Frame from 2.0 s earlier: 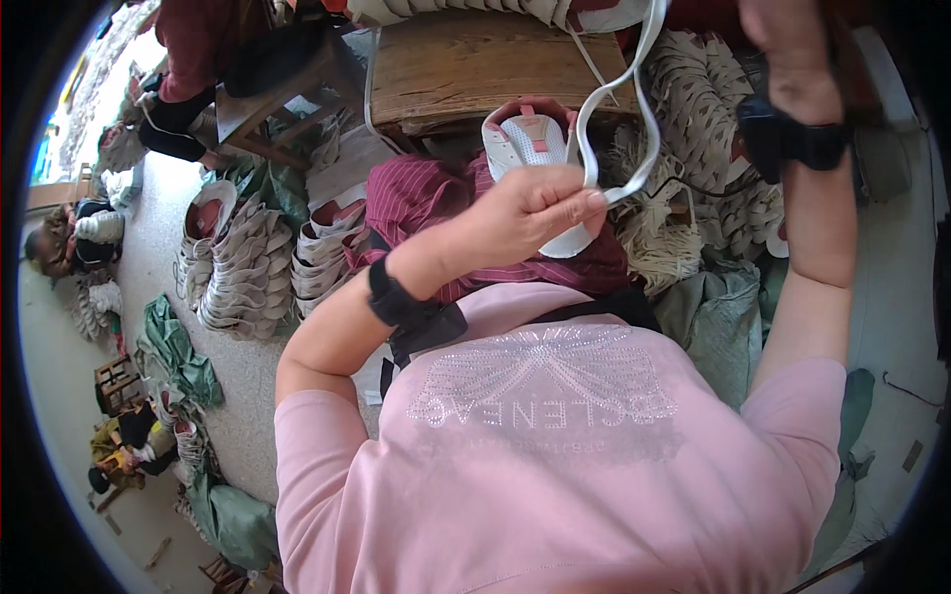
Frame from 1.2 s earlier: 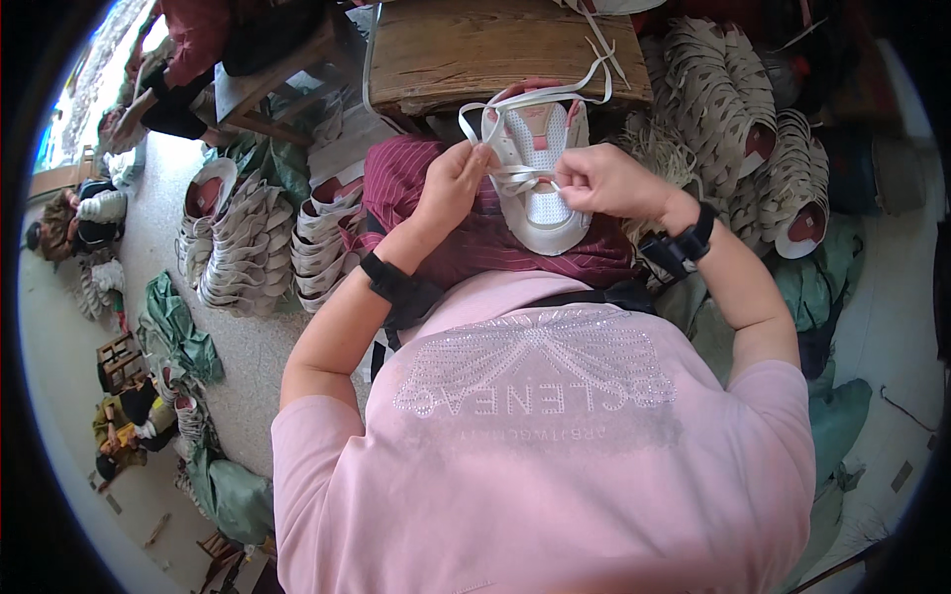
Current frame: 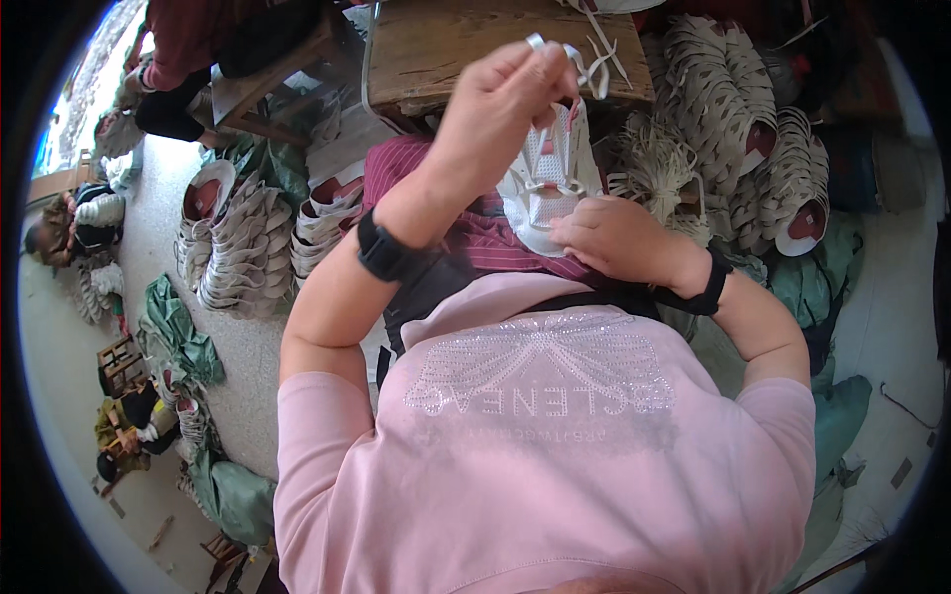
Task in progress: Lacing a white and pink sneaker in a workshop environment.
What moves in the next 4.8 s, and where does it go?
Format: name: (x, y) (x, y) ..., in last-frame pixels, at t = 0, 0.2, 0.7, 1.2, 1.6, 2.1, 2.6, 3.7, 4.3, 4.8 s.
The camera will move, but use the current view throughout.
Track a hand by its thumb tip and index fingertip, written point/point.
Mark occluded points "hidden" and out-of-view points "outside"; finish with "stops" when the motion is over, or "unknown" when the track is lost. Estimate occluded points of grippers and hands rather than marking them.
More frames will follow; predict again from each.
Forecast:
flat white shoelace: (544, 160) (547, 156) (534, 151) (541, 149) (527, 154) (540, 150) (546, 169) (541, 173) (533, 181) (557, 180)
left hand: (541, 45)/(564, 78) (523, 36)/(552, 71) (512, 50)/(538, 80) (531, 44)/(558, 74) (473, 49)/(510, 76) (399, 50)/(432, 38) (253, 145)/(255, 125) (478, 151)/(486, 152) (511, 179)/(503, 183) (519, 172)/(518, 165)
right hand: (575, 255)/(562, 240) (572, 256)/(559, 240) (549, 206)/(550, 189) (531, 210)/(535, 205) (540, 225)/(530, 212) (583, 81)/(551, 70) (803, 80)/(793, 63) (584, 159)/(584, 164) (567, 169)/(565, 161) (580, 161)/(563, 142)

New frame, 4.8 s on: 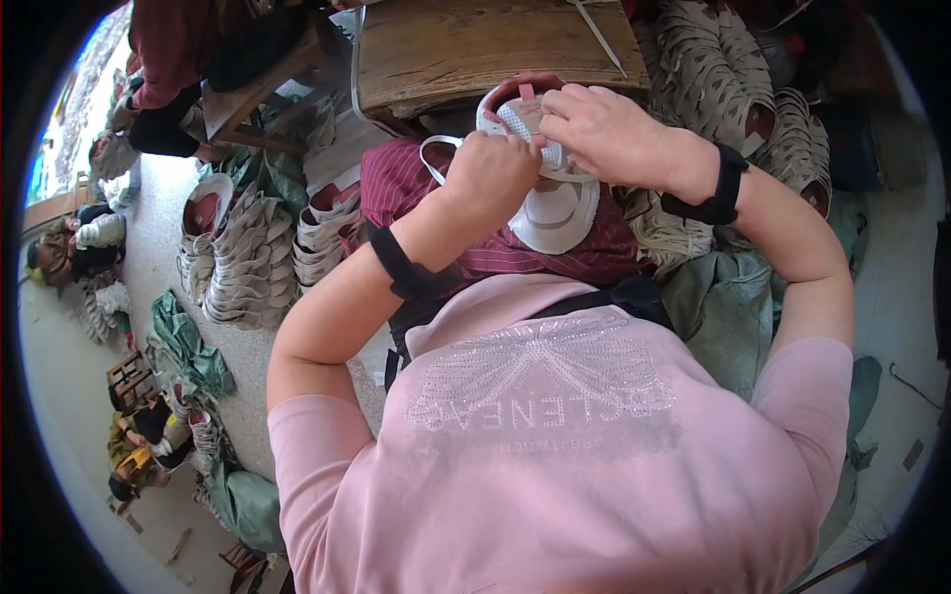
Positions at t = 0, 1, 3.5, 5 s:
flat white shoelace: (554, 175) (550, 169) (534, 160) (546, 159)
left hand: (515, 169)/(514, 162) (539, 153)/(534, 150) (480, 183)/(482, 156) (513, 160)/(500, 148)
right hand: (576, 155)/(558, 137) (549, 139)/(558, 141) (595, 131)/(578, 113) (625, 138)/(612, 117)

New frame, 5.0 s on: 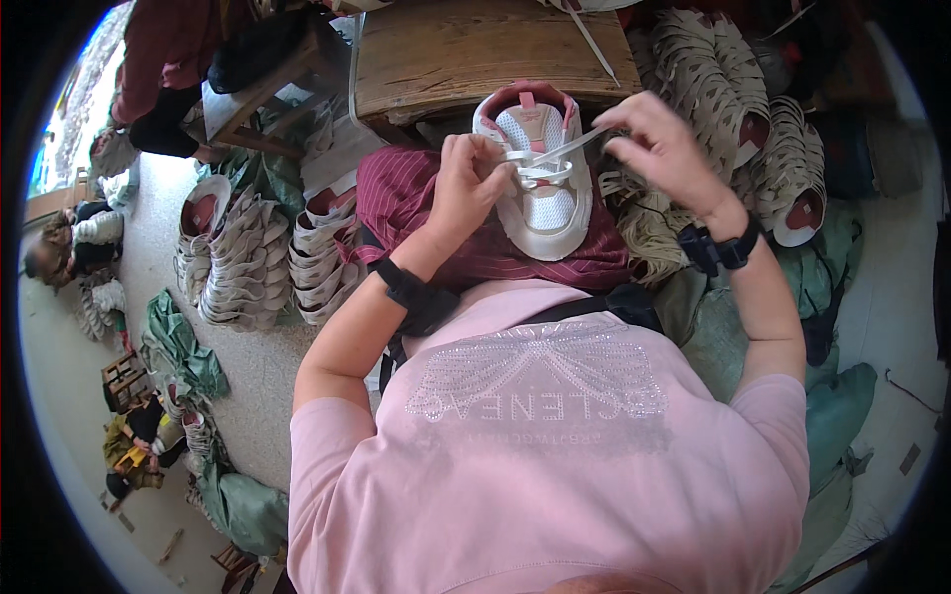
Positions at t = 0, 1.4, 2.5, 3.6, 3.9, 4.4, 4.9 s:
left hand: (507, 168)/(495, 155) (309, 207)/(309, 200) (355, 160)/(369, 141) (424, 152)/(427, 149) (491, 171)/(485, 178) (504, 165)/(498, 157) (495, 151)/(506, 130)
right hand: (617, 146)/(605, 126) (647, 166)/(642, 166) (578, 155)/(577, 159) (559, 156)/(567, 152) (556, 156)/(558, 150) (583, 154)/(565, 134) (583, 154)/(570, 137)

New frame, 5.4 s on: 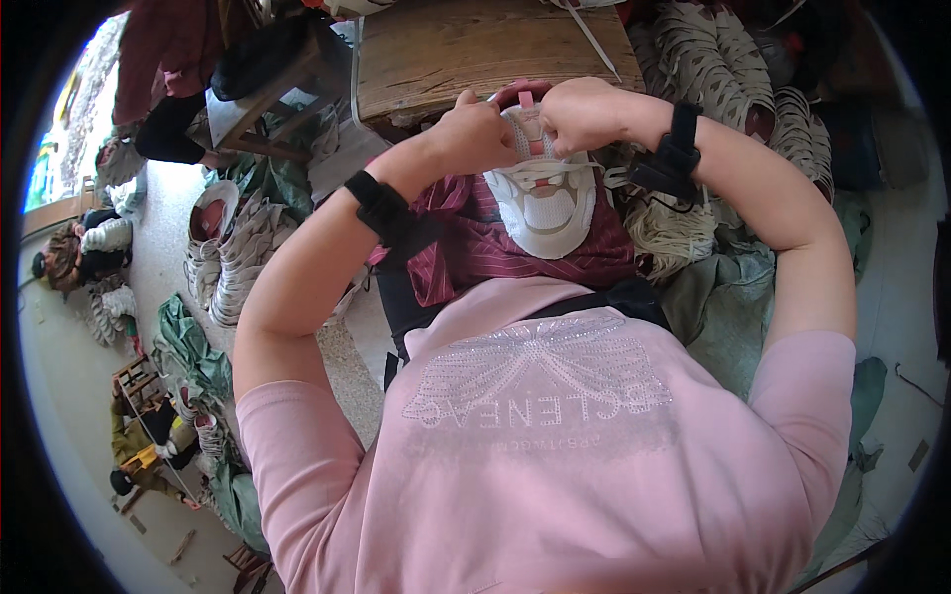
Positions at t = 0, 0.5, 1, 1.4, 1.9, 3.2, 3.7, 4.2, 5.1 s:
left hand: (511, 158)/(492, 159) (539, 131)/(541, 131) (462, 133)/(472, 134) (454, 156)/(462, 157) (513, 163)/(530, 156) (494, 169)/(500, 162) (488, 171)/(493, 163) (497, 162)/(491, 157) (511, 155)/(498, 140)
right hand: (559, 150)/(567, 137) (561, 144)/(571, 138) (529, 140)/(531, 132) (558, 138)/(553, 131) (550, 150)/(550, 146) (530, 150)/(529, 138) (511, 142)/(512, 140) (416, 132)/(413, 131) (552, 159)/(544, 151)

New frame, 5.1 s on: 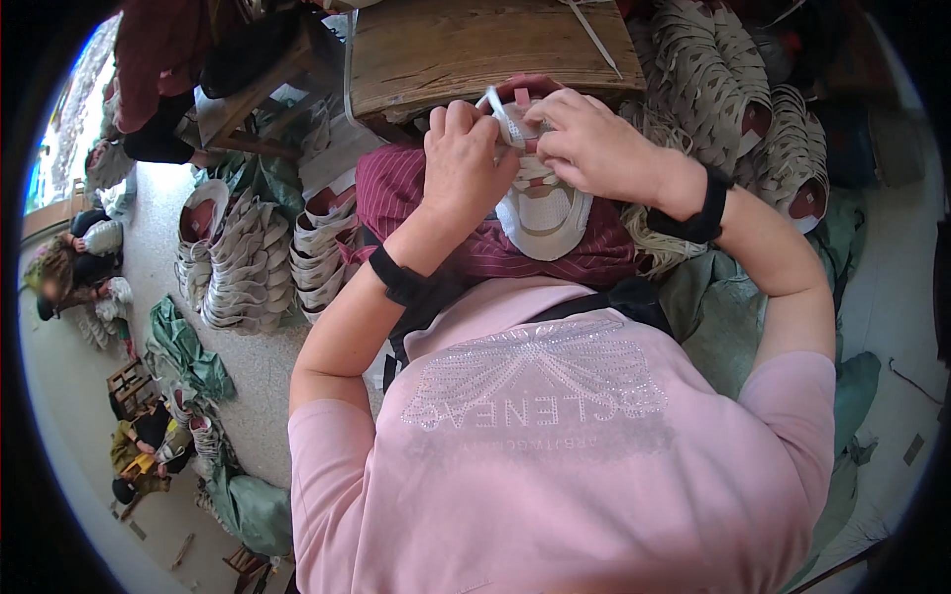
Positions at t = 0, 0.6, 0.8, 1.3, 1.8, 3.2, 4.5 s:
flat white shoelace: (529, 156) (535, 161) (539, 159) (535, 160) (542, 158) (550, 156) (527, 159)
left hand: (510, 152)/(497, 136) (512, 151)/(503, 146) (520, 153)/(516, 145) (480, 173)/(477, 162) (487, 176)/(481, 162) (512, 159)/(505, 154) (267, 149)/(262, 152)
right hand: (553, 157)/(545, 148) (553, 148)/(554, 134) (553, 148)/(554, 135) (591, 117)/(595, 116) (628, 88)/(626, 89) (847, 104)/(851, 105) (583, 154)/(567, 133)

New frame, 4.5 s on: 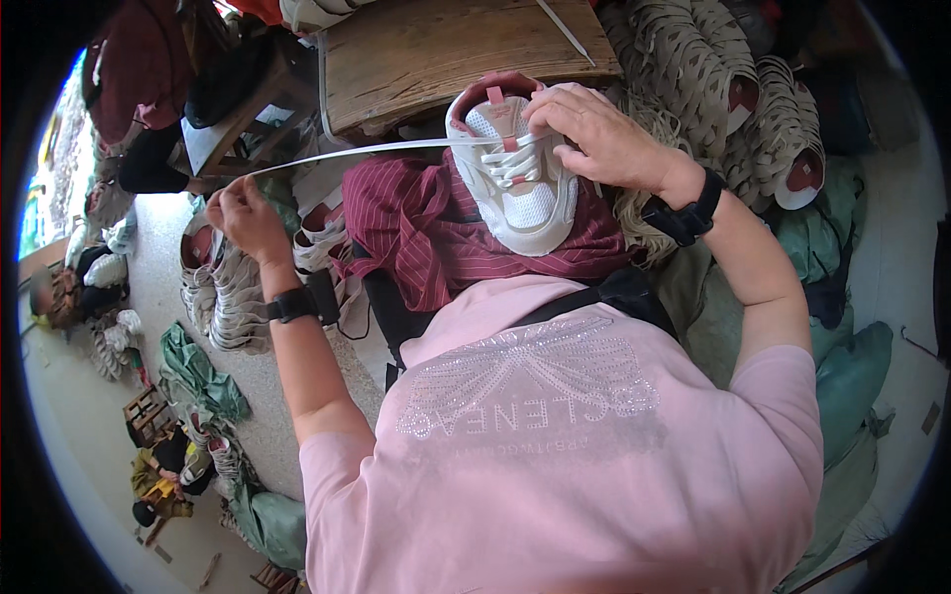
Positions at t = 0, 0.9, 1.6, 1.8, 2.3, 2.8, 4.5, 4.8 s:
left hand: (254, 174)/(250, 177) (498, 149)/(484, 144) (499, 156)/(483, 145) (510, 146)/(485, 139) (481, 145)/(476, 142) (484, 157)/(481, 146) (332, 160)/(329, 145) (437, 140)/(446, 137)
right hand: (561, 147)/(541, 128) (540, 127)/(544, 123) (535, 146)/(526, 176) (534, 138)/(543, 148) (562, 136)/(568, 133) (532, 138)/(536, 131) (610, 116)/(606, 110) (555, 132)/(554, 136)

